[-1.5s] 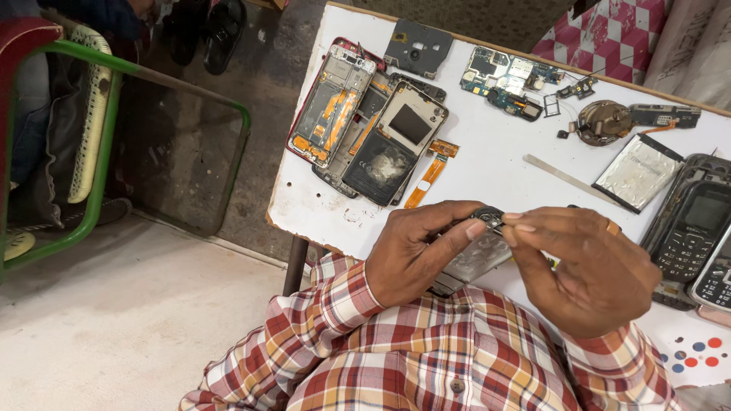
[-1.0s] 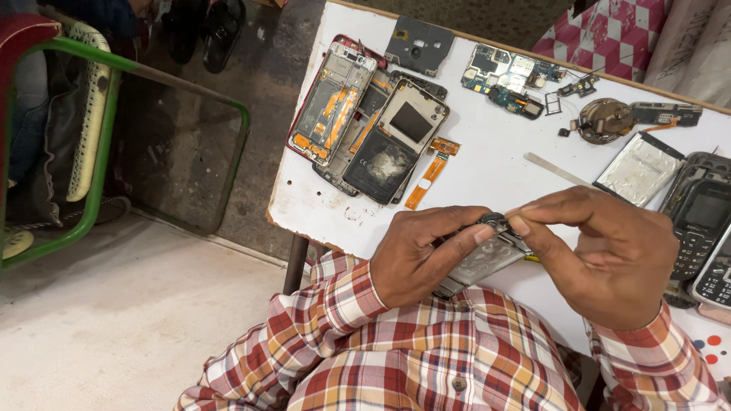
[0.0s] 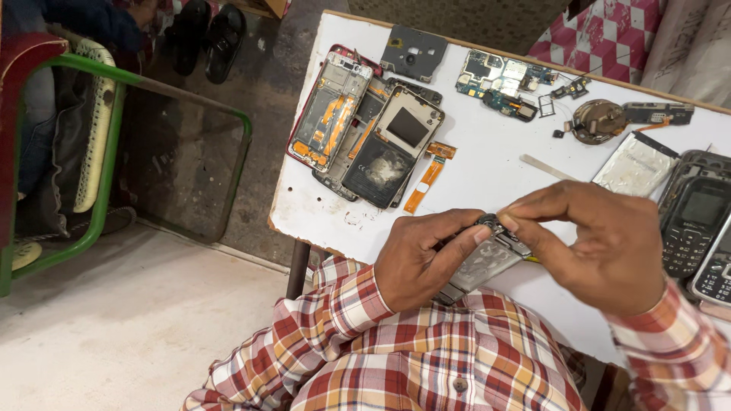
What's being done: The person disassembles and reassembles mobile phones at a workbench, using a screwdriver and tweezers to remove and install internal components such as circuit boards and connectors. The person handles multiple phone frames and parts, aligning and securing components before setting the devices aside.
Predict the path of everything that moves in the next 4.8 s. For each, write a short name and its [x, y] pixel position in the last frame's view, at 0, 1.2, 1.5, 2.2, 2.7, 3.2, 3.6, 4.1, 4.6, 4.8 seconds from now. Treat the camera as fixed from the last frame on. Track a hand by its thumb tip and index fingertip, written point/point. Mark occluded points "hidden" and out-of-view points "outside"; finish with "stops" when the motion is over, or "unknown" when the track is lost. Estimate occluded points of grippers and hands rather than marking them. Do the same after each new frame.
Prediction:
left hand: [484, 232]/[493, 218] [468, 226]/[498, 207] [473, 232]/[502, 209] [476, 235]/[503, 216] [476, 231]/[499, 218] stops
right hand: [512, 226]/[516, 211] [523, 241]/[524, 226] [524, 237]/[529, 220] [535, 233]/[528, 218] [528, 232]/[520, 218] [530, 239]/[531, 224] [530, 238]/[525, 220] [535, 241]/[532, 223] [529, 238]/[524, 224] [517, 232]/[520, 220]

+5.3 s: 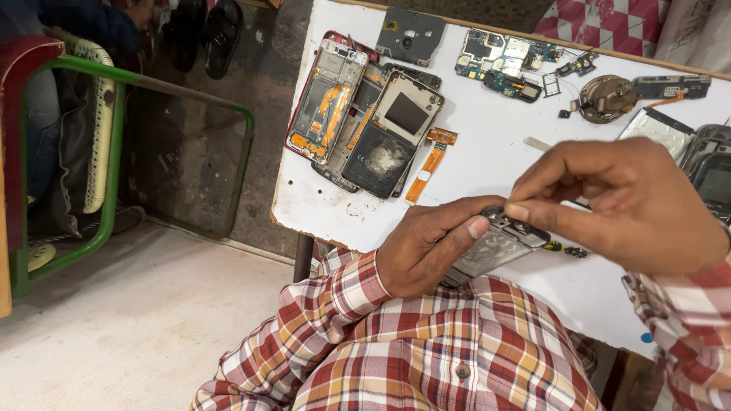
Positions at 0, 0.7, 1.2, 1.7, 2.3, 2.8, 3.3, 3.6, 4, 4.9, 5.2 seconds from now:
gray phone frame with black rim: [491, 247] [470, 247] [463, 244] [465, 252] [473, 246] [475, 249] [479, 249] [486, 250] [482, 244] [480, 243] [476, 239]
left hand: [477, 226]/[504, 201] [460, 212]/[499, 210] [455, 209]/[478, 206] [459, 218]/[484, 216] [465, 220]/[481, 209] [469, 227]/[484, 215] [473, 228]/[490, 217] [479, 230]/[496, 219] [468, 222]/[482, 190] [467, 227]/[476, 212] [458, 218]/[464, 203]
right hand: [521, 217]/[518, 206] [498, 241]/[502, 230] [497, 243]/[501, 239] [493, 232]/[513, 224] [510, 245]/[526, 246] [503, 229]/[519, 236] [519, 229]/[531, 220] [532, 236]/[532, 222] [528, 228]/[533, 213] [529, 260]/[550, 253] [557, 247]/[574, 238]

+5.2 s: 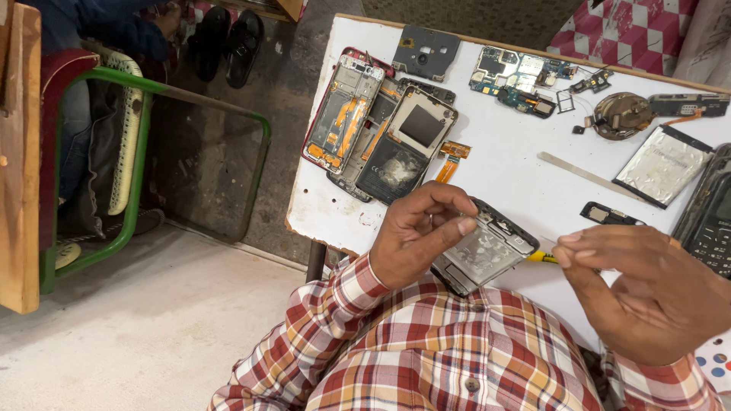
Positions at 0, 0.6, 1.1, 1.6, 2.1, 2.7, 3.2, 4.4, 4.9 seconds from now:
gray phone frame with black rim: [482, 248] [482, 244] [481, 239] [484, 238] [493, 240] [479, 235] [475, 235] stops
tiny flat metal piece: hidden hidden hidden hidden [513, 246] [514, 240] [506, 234] [508, 239] [537, 233]
left hand: [464, 227]/[471, 212] [462, 226]/[469, 177] [481, 223]/[485, 172] [483, 240]/[493, 192] [470, 231]/[484, 185] [460, 211]/[469, 170] [456, 210]/[462, 169] [454, 208]/[462, 171] [452, 207]/[458, 189]
right hand: [563, 257]/[580, 249] [541, 243]/[542, 225] [494, 208]/[507, 187] [507, 222]/[520, 207] [512, 251]/[524, 253] [512, 245]/[528, 245] [501, 238]/[516, 224] [500, 242]/[521, 234] [524, 235]/[535, 224]

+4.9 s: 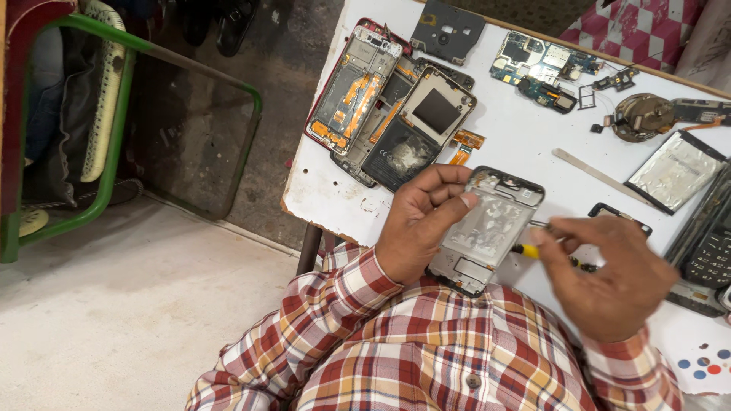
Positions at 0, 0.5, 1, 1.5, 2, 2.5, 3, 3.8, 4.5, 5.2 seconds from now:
gray phone frame with black rim: [485, 231] [469, 226] [466, 220] [462, 219] [471, 219] [480, 229] [492, 225] [506, 238] [502, 230] [514, 239]
small thin metal tweezers: [540, 224] [540, 224] [540, 224] [535, 218] [561, 208] [507, 199] hidden hidden hidden hidden
tiny flat metal piece: [553, 232] [681, 120] hidden hidden hidden hidden hidden hidden hidden hidden
left hand: [469, 200]/[476, 181] [451, 193]/[455, 173] [453, 185]/[467, 159] [447, 188]/[460, 153] [456, 189]/[471, 156] [475, 201]/[491, 170] [492, 213]/[498, 181] [499, 222]/[516, 191] [497, 208]/[506, 168] [512, 227]/[528, 189]
right hand: [539, 233]/[552, 223] [676, 140]/[706, 123] [587, 219]/[596, 212] [538, 224]/[542, 219] [562, 219]/[574, 218] [522, 211]/[529, 191] [517, 199]/[530, 199] [551, 213]/[546, 194] [524, 193]/[536, 192] [556, 215]/[561, 207]

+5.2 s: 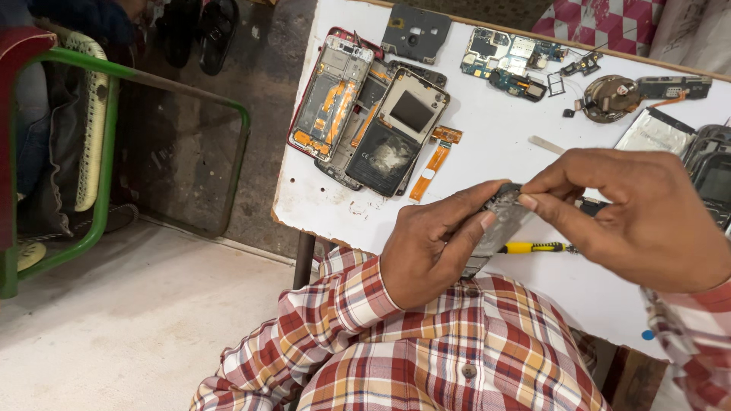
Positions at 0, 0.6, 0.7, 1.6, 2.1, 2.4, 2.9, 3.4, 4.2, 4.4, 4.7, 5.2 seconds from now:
small thin metal tweezers: hidden [522, 188] [526, 191] [515, 186] [514, 193] [517, 191] [511, 192] [536, 198] [536, 217] [534, 204] [500, 199] [493, 198]
left hand: [488, 219]/[500, 181] [475, 202]/[489, 169] [472, 200]/[486, 162] [473, 209]/[484, 165] [477, 216]/[489, 170] [478, 217]/[487, 172] [482, 218]/[493, 176] [472, 204]/[484, 165] [465, 200]/[482, 179] [474, 207]/[488, 174] [475, 211]/[489, 168] [476, 212]/[485, 163]
right hand: [531, 204]/[535, 196] [542, 197]/[542, 178] [549, 202]/[542, 183] [521, 194]/[535, 182] [514, 199]/[533, 199] [523, 201]/[542, 196] [526, 194]/[537, 187] [548, 201]/[565, 196] [547, 221]/[569, 214] [533, 215]/[548, 217] [507, 210]/[512, 208] [499, 206]/[505, 216]

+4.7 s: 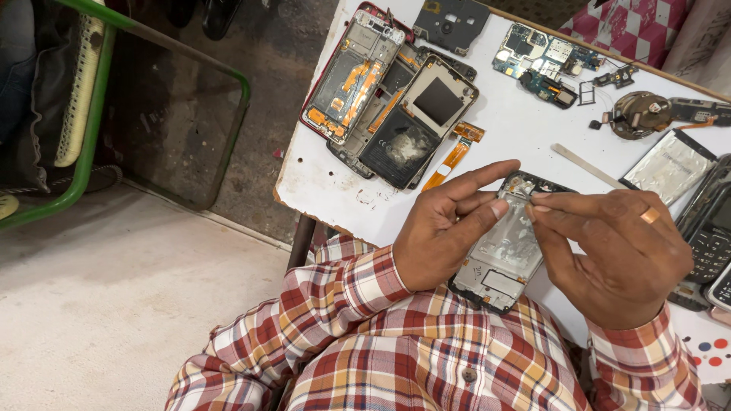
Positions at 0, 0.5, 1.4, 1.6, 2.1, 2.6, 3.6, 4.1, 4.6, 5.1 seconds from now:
gray phone frame with black rim: [509, 242] [510, 240] [529, 214] [533, 214] [542, 216] [533, 218] [458, 188] [489, 223] [525, 229] [572, 223]
long flat metal pry tool: [598, 172] [598, 172] [598, 172] [598, 172] [598, 172] [598, 172] [592, 170] [610, 175] [619, 277] [595, 285]
small thin metal tweezers: [524, 200] [519, 198] [511, 196] [520, 194] [524, 203] [522, 216] [559, 209] [559, 209] [559, 209] hidden
left hand: [498, 210]/[515, 167] [501, 211]/[515, 162] [482, 186]/[496, 163] [487, 184]/[508, 169] [501, 192]/[520, 178] [487, 182]/[508, 172] [390, 158]/[407, 147] [421, 188]/[441, 170] [441, 223]/[456, 208] [471, 240]/[490, 219]
right hand: [533, 212]/[541, 211] [524, 208]/[531, 218] [517, 209]/[528, 196] [535, 210]/[537, 188] [537, 213]/[555, 208] [526, 229]/[521, 223] [604, 169]/[618, 167] [613, 192]/[625, 178] [609, 276]/[609, 258] [549, 261]/[567, 248]

